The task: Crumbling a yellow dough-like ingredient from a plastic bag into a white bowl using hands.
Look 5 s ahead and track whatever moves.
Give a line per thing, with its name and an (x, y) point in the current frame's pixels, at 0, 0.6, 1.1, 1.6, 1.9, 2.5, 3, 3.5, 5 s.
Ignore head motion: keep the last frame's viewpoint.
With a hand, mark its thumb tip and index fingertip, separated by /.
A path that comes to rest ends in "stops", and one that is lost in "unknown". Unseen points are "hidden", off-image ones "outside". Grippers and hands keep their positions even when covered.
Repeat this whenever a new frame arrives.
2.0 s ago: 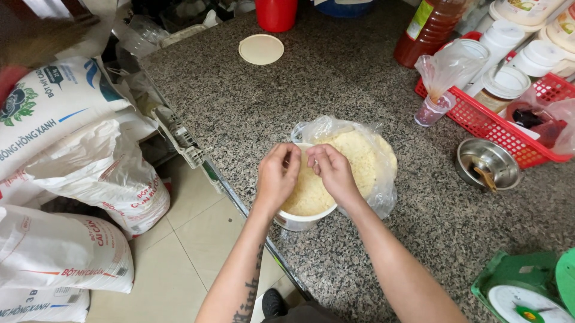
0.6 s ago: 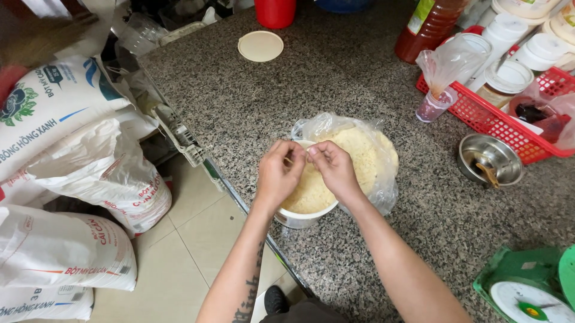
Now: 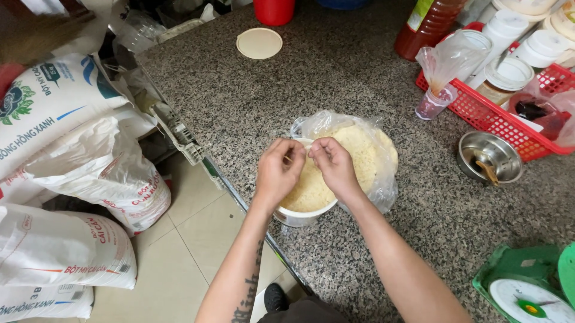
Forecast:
right hand: (318, 144)/(313, 147) (309, 151)/(307, 148) (311, 150)/(307, 149) (308, 152)/(305, 151) (316, 147)/(310, 150) (309, 151)/(306, 150) (305, 154)/(304, 150) (333, 134)/(313, 137) (310, 150)/(306, 153)

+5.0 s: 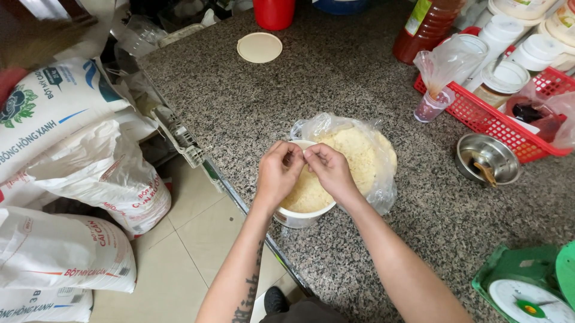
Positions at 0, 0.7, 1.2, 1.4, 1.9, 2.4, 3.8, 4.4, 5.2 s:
left hand: (302, 156)/(301, 159) (290, 149)/(293, 152) (301, 155)/(299, 158) (293, 149)/(295, 153) (303, 159)/(300, 161) (303, 157)/(301, 160) (296, 151)/(298, 155) stops

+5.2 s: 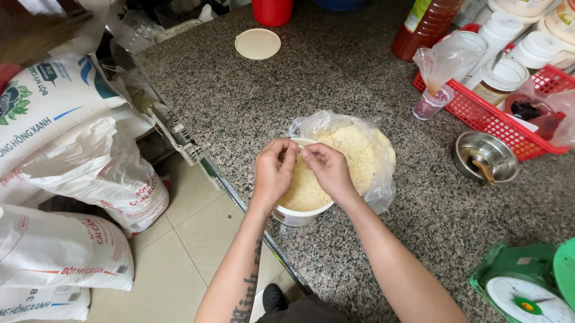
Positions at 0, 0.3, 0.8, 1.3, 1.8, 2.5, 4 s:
left hand: (293, 147)/(297, 150) (301, 152)/(303, 155) (287, 145)/(290, 149) (309, 165)/(310, 155) (303, 158)/(302, 158) (293, 150)/(296, 153) (301, 159)/(297, 162)
right hand: (308, 152)/(303, 151) (308, 151)/(307, 148) (314, 146)/(309, 148) (334, 134)/(311, 137) (315, 144)/(311, 138) (313, 154)/(309, 155) (305, 158)/(303, 156)

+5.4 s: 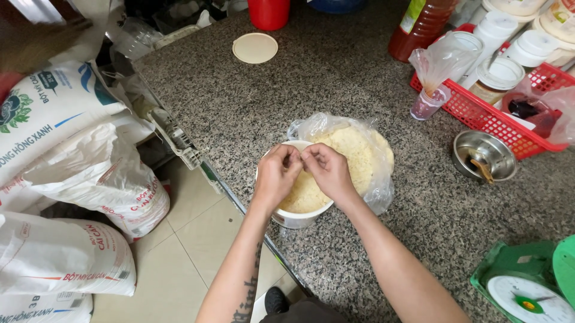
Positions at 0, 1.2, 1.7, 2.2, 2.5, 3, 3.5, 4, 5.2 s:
small lump of pale yellow dough: hidden hidden hidden hidden hidden hidden (356, 157) hidden (359, 137)
left hand: (298, 160)/(298, 162) (292, 154)/(292, 155) (293, 152)/(294, 156) (306, 153)/(305, 156) stops
right hand: (308, 153)/(305, 153) (313, 156)/(304, 145) (374, 138)/(370, 133) (353, 156)/(354, 141) (346, 182)/(342, 174) (342, 188)/(340, 185) (366, 154)/(362, 146) (339, 173)/(334, 160) (368, 127)/(359, 128)

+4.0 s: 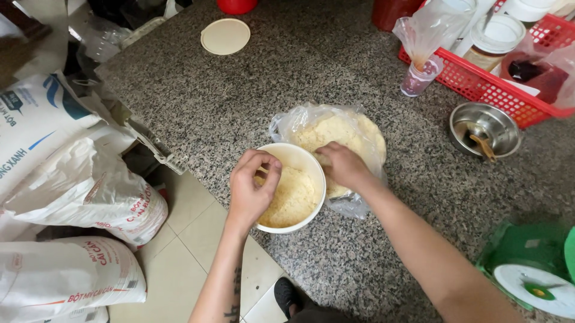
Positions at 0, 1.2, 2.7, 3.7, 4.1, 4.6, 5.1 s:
small lump of pale yellow dough: hidden (337, 131) (154, 195) (124, 172) (238, 148) (264, 136) (284, 148)
left hand: (277, 163)/(276, 166) (277, 160)/(277, 162) (101, 203)/(111, 195) outside/(18, 154) (165, 135)/(177, 124) (258, 143)/(263, 130) (284, 155)/(284, 151)
right hand: (323, 168)/(317, 154) (345, 119)/(336, 120) (143, 186)/(134, 178) (99, 157)/(94, 156) (222, 131)/(215, 131) (265, 141)/(260, 137) (289, 150)/(286, 146)

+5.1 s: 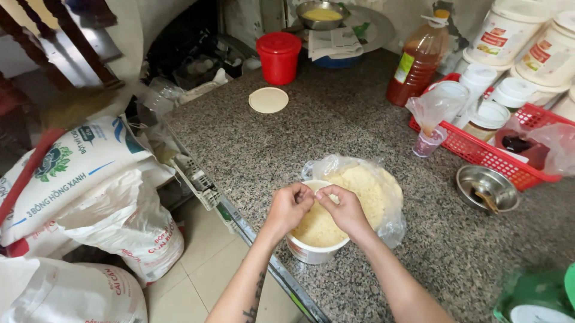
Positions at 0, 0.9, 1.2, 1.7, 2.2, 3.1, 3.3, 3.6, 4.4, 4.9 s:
left hand: (313, 202)/(313, 199) (302, 202)/(302, 201) (302, 203)/(301, 201) (299, 201)/(302, 199) (298, 201)/(298, 203) (291, 196)/(292, 196) (294, 196)/(297, 195) (302, 204)/(303, 204) (299, 197)/(301, 198) (295, 196)/(298, 198)
right hand: (319, 198)/(316, 195) (308, 201)/(306, 197) (307, 202)/(305, 199) (310, 198)/(306, 197) (310, 198)/(307, 197) (313, 194)/(310, 193) (314, 193)/(311, 193) (310, 196)/(308, 196) (312, 195)/(309, 196) (316, 192)/(313, 191)

